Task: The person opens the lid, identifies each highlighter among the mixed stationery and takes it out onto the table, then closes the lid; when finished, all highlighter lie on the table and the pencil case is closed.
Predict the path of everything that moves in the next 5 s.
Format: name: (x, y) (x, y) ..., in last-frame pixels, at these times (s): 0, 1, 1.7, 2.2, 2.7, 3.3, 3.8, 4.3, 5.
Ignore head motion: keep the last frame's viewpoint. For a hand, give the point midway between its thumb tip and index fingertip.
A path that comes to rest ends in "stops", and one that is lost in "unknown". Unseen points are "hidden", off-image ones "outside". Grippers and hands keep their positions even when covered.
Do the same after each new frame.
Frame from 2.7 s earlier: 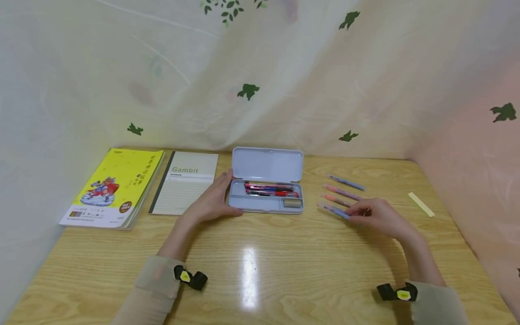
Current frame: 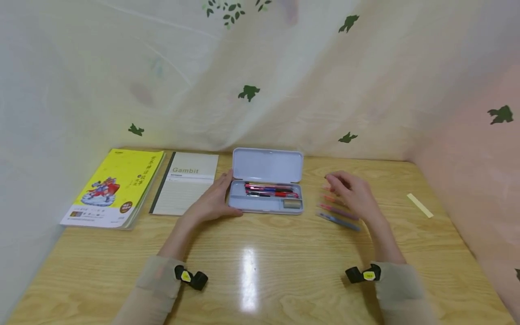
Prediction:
light blue pencil case: (266, 183) (266, 183) (267, 183) (267, 184) (267, 184) (268, 188) (267, 194) stops
right hand: (327, 178) (308, 153) (300, 153) (299, 153) (297, 158) (294, 169) (285, 181) (279, 196) (276, 201)

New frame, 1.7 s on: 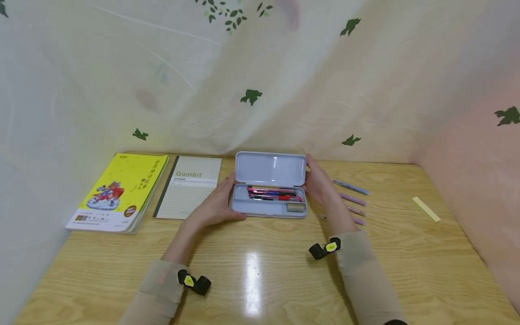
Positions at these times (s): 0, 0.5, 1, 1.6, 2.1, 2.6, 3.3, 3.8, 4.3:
light blue pencil case: (270, 186) (270, 187) (270, 188) (271, 192) (269, 197) stops
left hand: (242, 193) (241, 192) (238, 191) (239, 191) (239, 191) (239, 191) (241, 193) (245, 197) (252, 199)
right hand: (303, 156) (302, 156) (300, 161) (297, 172) (288, 184) (282, 199) (279, 205) stops

